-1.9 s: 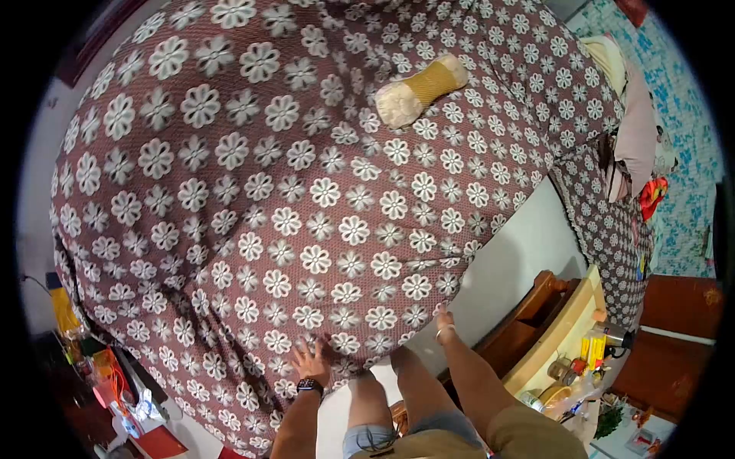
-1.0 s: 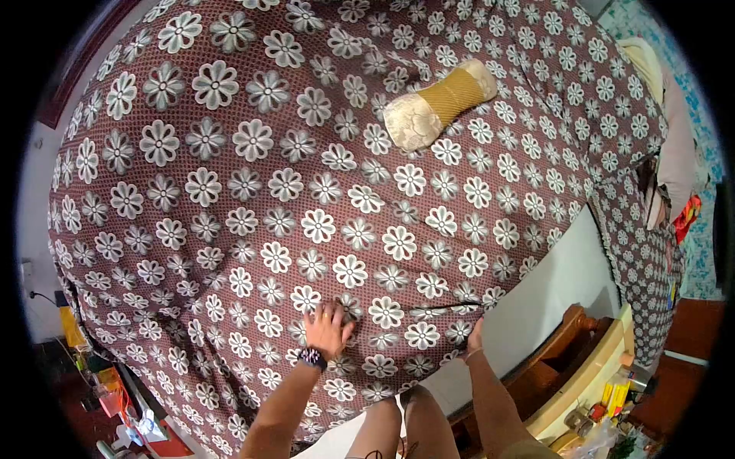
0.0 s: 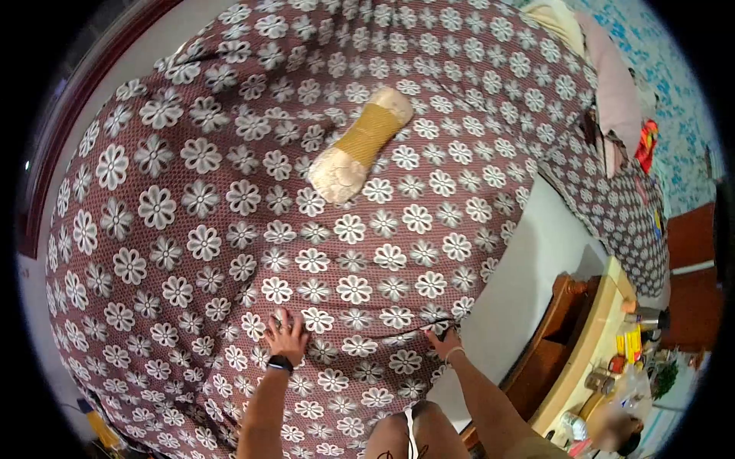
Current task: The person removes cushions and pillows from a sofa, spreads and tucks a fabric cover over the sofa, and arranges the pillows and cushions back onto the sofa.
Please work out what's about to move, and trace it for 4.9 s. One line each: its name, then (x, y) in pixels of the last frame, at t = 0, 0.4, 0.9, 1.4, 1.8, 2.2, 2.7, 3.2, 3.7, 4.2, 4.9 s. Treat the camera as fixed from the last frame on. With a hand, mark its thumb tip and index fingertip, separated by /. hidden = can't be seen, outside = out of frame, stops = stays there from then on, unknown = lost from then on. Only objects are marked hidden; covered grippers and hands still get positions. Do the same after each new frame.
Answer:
maroon floral sofa cover: (270, 229) (302, 205) (332, 216) (305, 176) (305, 176) (305, 176) (305, 176) (305, 176) (300, 53) (321, 29) (387, 3)
left hand: (306, 334)/(297, 314) (348, 290)/(343, 264) (395, 346)/(374, 336) (480, 258)/(468, 260) (508, 156)/(498, 160) (455, 275)/(448, 285) (445, 274)/(436, 281) (382, 186)/(374, 197) (218, 48)/(213, 67) (254, 19)/(231, 26) (256, 32)/(237, 34)
right hand: (425, 334)/(450, 329) (441, 353)/(450, 331) (552, 301)/(551, 299) (577, 199)/(573, 199) (574, 86)/(568, 81) (536, 48)/(532, 24) (540, 49)/(529, 35) outside outside outside outside

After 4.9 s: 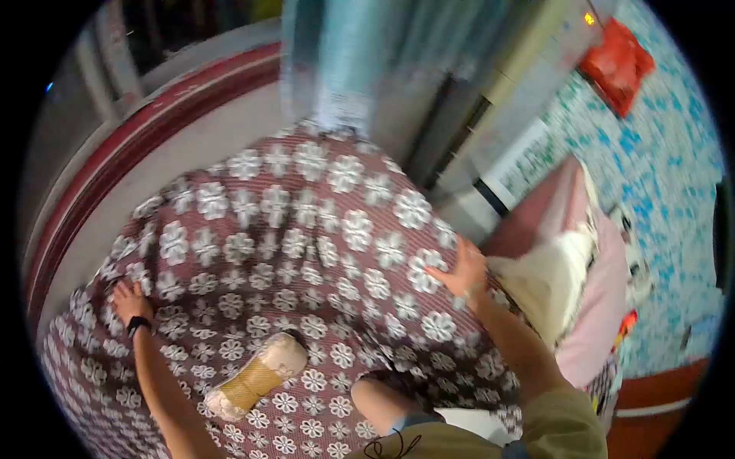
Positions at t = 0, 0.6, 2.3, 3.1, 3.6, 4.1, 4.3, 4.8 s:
maroon floral sofa cover: (258, 310) (387, 371) (221, 372) (177, 375) (179, 317) (177, 311) stops
left hand: (140, 290)/(126, 282) (507, 326)/(507, 311) outside/(177, 450) (128, 360)/(117, 367) (97, 246)/(98, 249) (91, 252)/(91, 264) (106, 269)/(100, 262) (91, 249)/(80, 249)
right hand: (431, 269)/(461, 235) (507, 344)/(521, 321) (539, 356)/(544, 351) (202, 165)/(214, 153) (205, 144)/(203, 142) (216, 155)/(219, 157) (215, 154)/(215, 158) (223, 147)/(229, 141)

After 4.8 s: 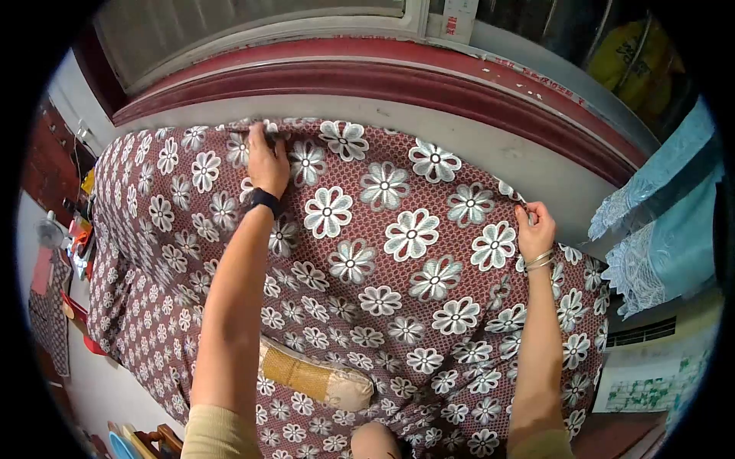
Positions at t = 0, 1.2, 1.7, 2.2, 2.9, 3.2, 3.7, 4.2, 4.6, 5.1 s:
maroon floral sofa cover: (322, 310) (316, 315) (303, 295) (273, 291) (311, 309) (329, 312) (370, 331) (351, 339) (321, 340) (317, 346)
left hand: (275, 138)/(261, 123) (357, 171)/(344, 180) (246, 151)/(245, 147) (239, 156)/(238, 150) (225, 156)/(221, 147) (225, 162)/(219, 151) (413, 213)/(410, 186) (405, 211)/(401, 184) (380, 227)/(380, 194) (367, 223)/(362, 202)
right hand: (516, 211)/(524, 210) (461, 203)/(472, 203) (398, 208)/(426, 201) (275, 187)/(288, 159) (383, 198)/(401, 185) (556, 237)/(558, 244) (536, 232)/(545, 237) (503, 336)/(509, 330) (462, 385)/(461, 365) (404, 373)/(415, 364)

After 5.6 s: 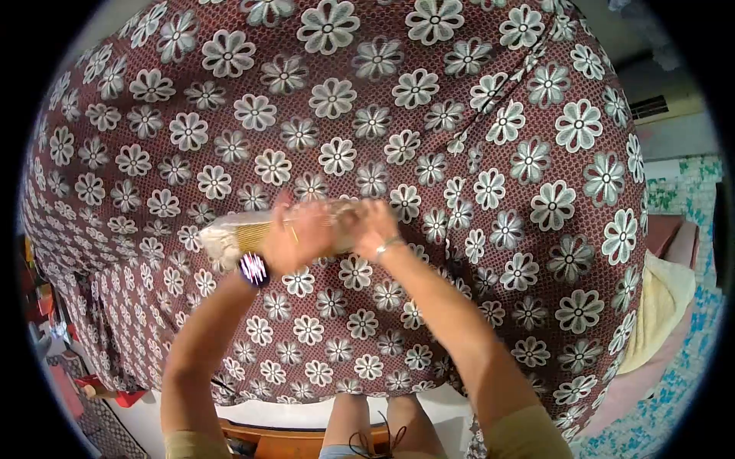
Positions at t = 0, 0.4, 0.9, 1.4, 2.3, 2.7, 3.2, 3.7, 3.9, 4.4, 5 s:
maroon floral sofa cover: (299, 189) (299, 189) (301, 225) (323, 242) (329, 234) (416, 293) (507, 361) (401, 289) (377, 259) (423, 382) (272, 232)
small beige bolster with gold band: (281, 232) (363, 153) (371, 163) stops
left hand: (310, 225)/(325, 199) (273, 192)/(293, 172) (243, 368)/(231, 359) (303, 379)/(285, 367) (589, 410)/(590, 399) (591, 413)/(589, 404) (509, 425)/(507, 419) (516, 399)/(516, 398) (518, 387)/(516, 386) (525, 403)/(517, 399) (397, 430)/(399, 428)
right hand: (355, 235)/(359, 214) (431, 178)/(446, 147) (434, 334)/(451, 316) (422, 382)/(440, 362) (586, 416)/(584, 403) (585, 416)/(583, 404) (590, 405)/(587, 393) (594, 405)/(583, 395) (600, 396)/(586, 388) (586, 404)/(573, 397) outside/(491, 457)

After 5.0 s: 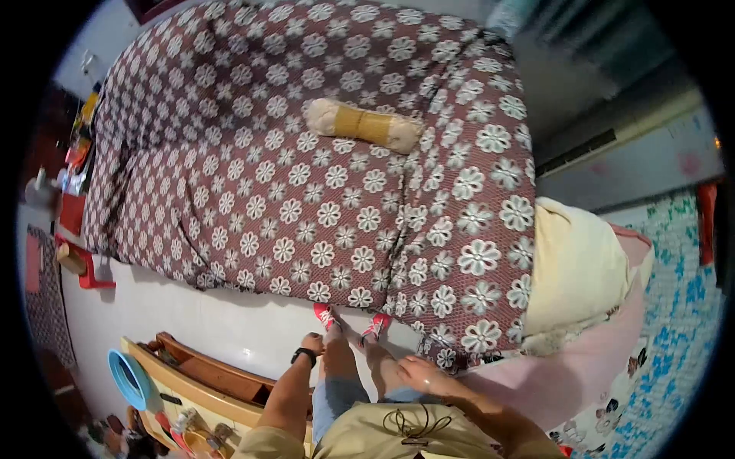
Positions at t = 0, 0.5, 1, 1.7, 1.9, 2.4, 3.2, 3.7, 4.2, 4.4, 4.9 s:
maroon floral sofa cover: (293, 149) (293, 149) (284, 165) (292, 183) (286, 188) (286, 195) (255, 172) (270, 167) (263, 154) (269, 152) (279, 141)
left hand: (323, 336)/(325, 338) (286, 312)/(277, 310) (290, 286)/(288, 289) (321, 296)/(318, 307) (320, 301)/(323, 307) (333, 308)/(335, 310) (286, 292)/(273, 294) (285, 286)/(282, 288) (285, 251)/(283, 234) (283, 226)/(291, 209) (305, 194)/(308, 180)
right hand: (403, 368)/(401, 365) (382, 261)/(374, 256) (391, 267)/(390, 262) (391, 271)/(391, 263) (389, 290)/(388, 274) (395, 283)/(394, 277) (383, 225)/(396, 231) (417, 223)/(419, 229) (368, 194)/(382, 191) (383, 179)/(387, 182) (365, 138)/(370, 119)

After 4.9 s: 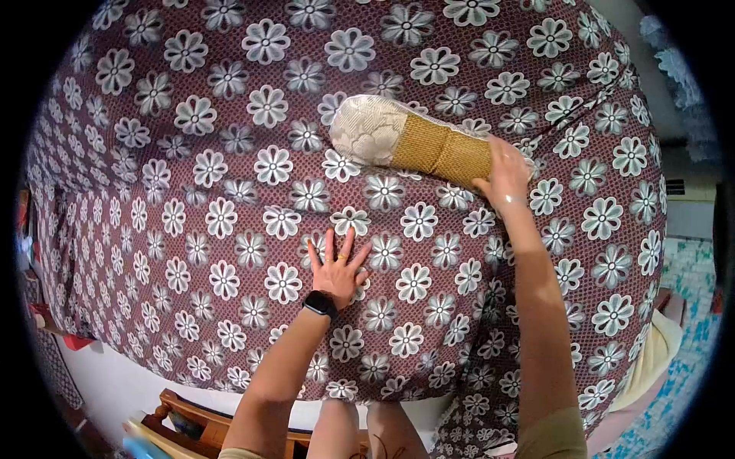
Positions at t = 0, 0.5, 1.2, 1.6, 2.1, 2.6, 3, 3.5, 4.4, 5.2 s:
maroon floral sofa cover: (310, 178) (329, 149) (434, 126) (434, 126) (433, 196) (506, 265) stops
small beige bolster with gold band: (431, 146) (434, 155) (425, 210) (426, 126) (431, 137) (431, 137) (431, 137) (431, 137) (431, 137) hidden
left hand: (368, 272)/(369, 245) (354, 181)/(328, 166) (392, 228)/(414, 200) (390, 140)/(413, 114) (345, 304)/(366, 286) (313, 425)/(332, 407) outside (622, 411)/(633, 391) unknown
right hand: (479, 178)/(494, 145) (460, 187)/(472, 156) (484, 234)/(471, 232) (463, 134)/(453, 154) (479, 236)/(497, 224) (429, 411)/(432, 400) outside outside/(540, 448) unknown

